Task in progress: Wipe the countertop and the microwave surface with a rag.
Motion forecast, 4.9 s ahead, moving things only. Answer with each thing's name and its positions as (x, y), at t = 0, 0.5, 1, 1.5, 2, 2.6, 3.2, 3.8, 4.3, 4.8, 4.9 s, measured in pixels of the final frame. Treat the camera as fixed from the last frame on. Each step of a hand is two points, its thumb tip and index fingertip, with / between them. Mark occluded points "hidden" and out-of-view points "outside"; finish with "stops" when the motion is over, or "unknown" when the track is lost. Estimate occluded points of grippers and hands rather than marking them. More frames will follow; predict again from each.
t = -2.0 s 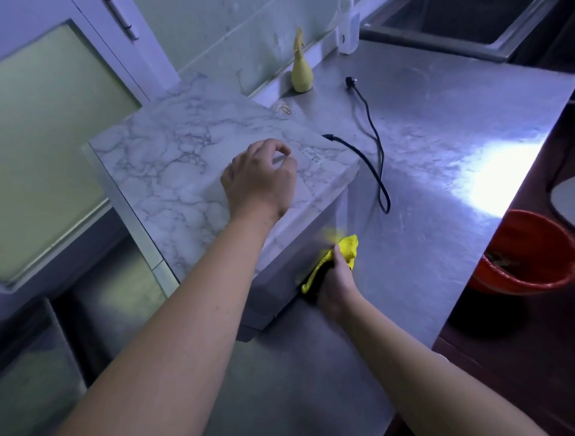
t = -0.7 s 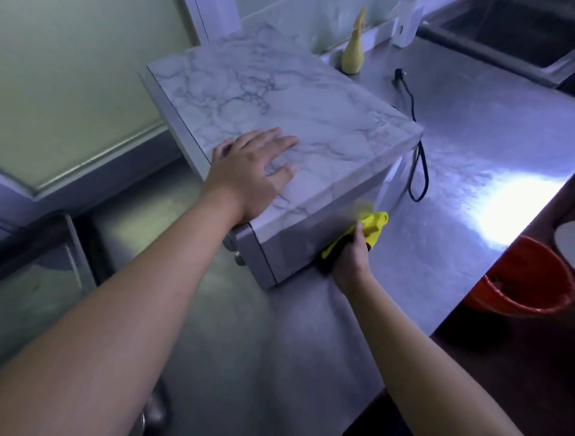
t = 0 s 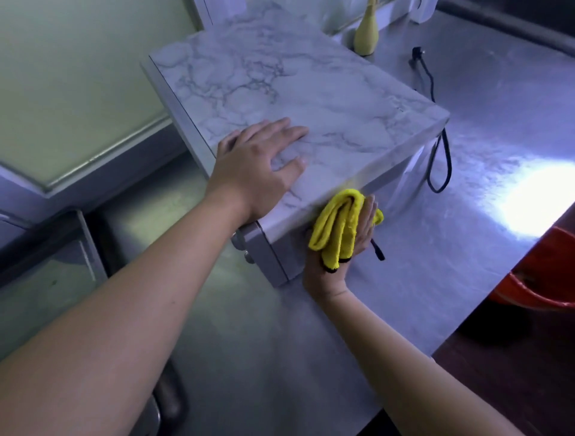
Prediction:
yellow rag with black trim: (340, 227) (396, 220) (292, 249) (299, 295) (414, 212) (295, 285) (449, 303) (489, 224) (497, 217) stops
marble-patterned microwave: (296, 135) (296, 135) (296, 135) (296, 135) (296, 135) (293, 136) (287, 148) (308, 142) (303, 135) (305, 139) (303, 140)
left hand: (303, 157)/(307, 128) (304, 155)/(305, 127) (289, 149)/(296, 129) (289, 149)/(297, 129) (288, 147)/(297, 127) (288, 146)/(297, 128) (289, 150)/(297, 129) (296, 143)/(296, 111) (286, 139)/(244, 128) (289, 147)/(262, 146) (299, 155)/(262, 147)
right hand: (314, 226)/(363, 195) (373, 226)/(373, 217) (267, 273)/(266, 244) (296, 329)/(276, 300) (427, 196)/(412, 195) (309, 267)/(292, 270) (468, 269)/(437, 271) (504, 193)/(497, 199) (384, 76)/(372, 44) (335, 82)/(340, 65) (345, 79)/(352, 67)

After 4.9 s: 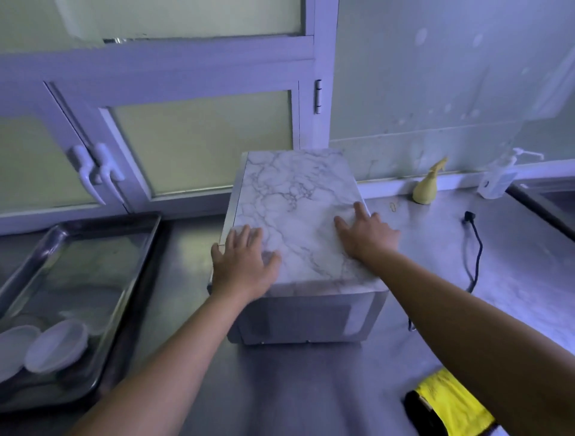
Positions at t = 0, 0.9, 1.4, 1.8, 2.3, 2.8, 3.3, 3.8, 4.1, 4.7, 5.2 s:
marble-patterned microwave: (298, 243) (264, 247) (283, 256) (287, 247) (289, 246) (288, 258) (273, 246) (272, 230) (271, 228) (263, 231) (263, 231)
black power cord with plug: (473, 280) (473, 280) (473, 280) (473, 280) (473, 280) (473, 280) (473, 280) (473, 280) (473, 280) (282, 343) (287, 367)
left hand: (274, 251)/(262, 235) (203, 233)/(224, 219) (195, 221)/(202, 207) (236, 282)/(209, 259) (216, 282)/(196, 273) (146, 292)/(148, 274) (135, 252)/(147, 240) (146, 234)/(156, 224) (148, 239)/(157, 229) (362, 349)/(360, 333) (395, 347)/(395, 351)
right hand: (340, 218)/(357, 212) (271, 260)/(320, 243) (241, 303)/(277, 260) (366, 200)/(381, 183) (369, 185)/(384, 185) (383, 233)/(405, 233) (364, 231)/(388, 229) (352, 210)/(375, 211) (350, 210)/(373, 210) (452, 397)/(447, 384) outside/(506, 426)

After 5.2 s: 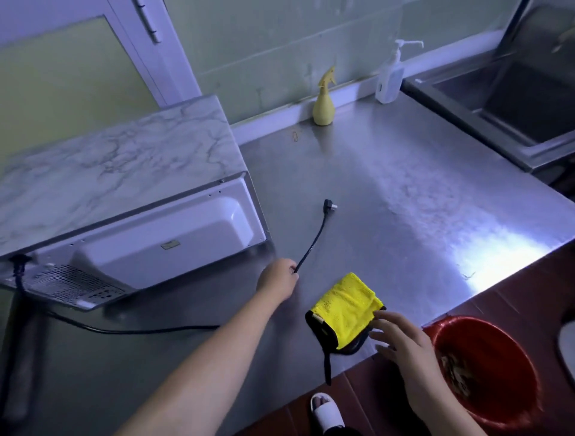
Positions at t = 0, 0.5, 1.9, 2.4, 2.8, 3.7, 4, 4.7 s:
yellow rag with black trim: (345, 312) (345, 312) (345, 312) (345, 312) (345, 311) (252, 246) (235, 266) (223, 159)
black power cord with plug: (198, 328) (144, 370) outside (53, 360) stops
left hand: (292, 278)/(291, 281) (174, 357)/(177, 338) outside (131, 356)/(135, 349) (265, 341)/(270, 332) (247, 283)/(244, 252) (165, 272)/(175, 254) (99, 191)/(97, 172)
right hand: (378, 326)/(369, 318) (215, 292)/(202, 296) outside (244, 326)/(238, 324) (355, 298)/(374, 289) (212, 252)/(221, 233) (219, 242)/(202, 259) (209, 171)/(226, 147)

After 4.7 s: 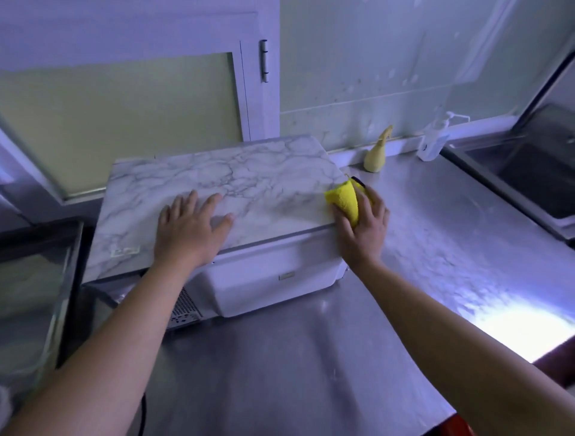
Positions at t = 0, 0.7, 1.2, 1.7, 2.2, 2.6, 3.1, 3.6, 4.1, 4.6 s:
yellow rag with black trim: (345, 200) (359, 234) (218, 277) (197, 361) (396, 285) (358, 225) (353, 267) (348, 293) (389, 330) outside
left hand: (229, 214)/(218, 194) (216, 218)/(214, 194) (171, 222)/(169, 199) (168, 224)/(169, 202) (281, 210)/(277, 188) (296, 202)/(289, 183) (297, 203)/(289, 183) (297, 201)/(287, 185) (348, 304)/(337, 271) (195, 415)/(211, 401)
right hand: (338, 210)/(351, 189) (366, 221)/(370, 213) (212, 293)/(238, 258) (240, 324)/(239, 300) (408, 266)/(413, 247) (331, 251)/(349, 215) (337, 284)/(349, 263) (355, 278)/(348, 273) (376, 303)/(353, 270) (251, 311)/(241, 311)

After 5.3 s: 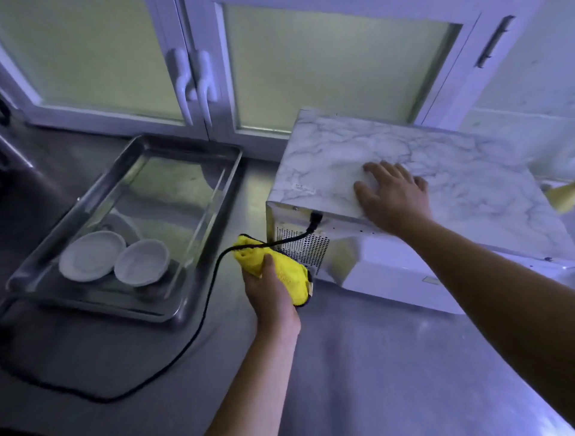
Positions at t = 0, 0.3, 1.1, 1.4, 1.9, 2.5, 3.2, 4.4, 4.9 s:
yellow rag with black trim: (277, 270) (278, 233) (283, 270) (322, 284) (291, 248) (327, 299) (294, 273) (400, 312) (506, 332)
left hand: (269, 258)/(254, 246) (298, 243)/(280, 217) (290, 272)/(274, 258) (322, 286)/(317, 266) (303, 256)/(280, 238) (325, 300)/(323, 287) (307, 279)/(290, 266) (399, 311)/(397, 296) (502, 330)/(505, 318)
right hand: (360, 183)/(366, 167) (360, 180)/(366, 165) (359, 180)/(365, 166) (358, 181)/(365, 165) (359, 180)/(366, 165) (359, 180)/(366, 165) (358, 180)/(367, 164) (492, 232)/(470, 205) (488, 231)/(469, 203)

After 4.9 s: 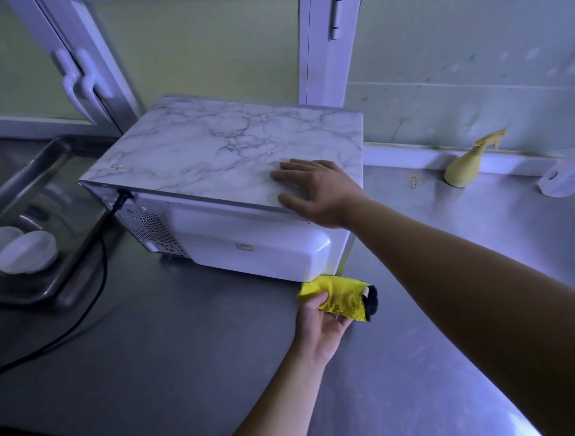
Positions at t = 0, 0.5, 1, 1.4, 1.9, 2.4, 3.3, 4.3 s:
yellow rag with black trim: (340, 297) (271, 308) (257, 321) (188, 333) (154, 372) (209, 358) (315, 230) (313, 296)
left hand: (335, 295)/(342, 284) (270, 282)/(270, 274) (256, 298)/(266, 262) (182, 279)/(178, 245) (166, 350)/(205, 337) (198, 298)/(232, 309) (244, 166)/(249, 145) (246, 164)/(254, 142)
right hand: (281, 194)/(273, 170) (300, 206)/(301, 176) (270, 301)/(270, 269) (208, 300)/(206, 285) (162, 356)/(169, 359) (269, 347)/(264, 346) (293, 238)/(335, 202) (332, 291)/(331, 285)

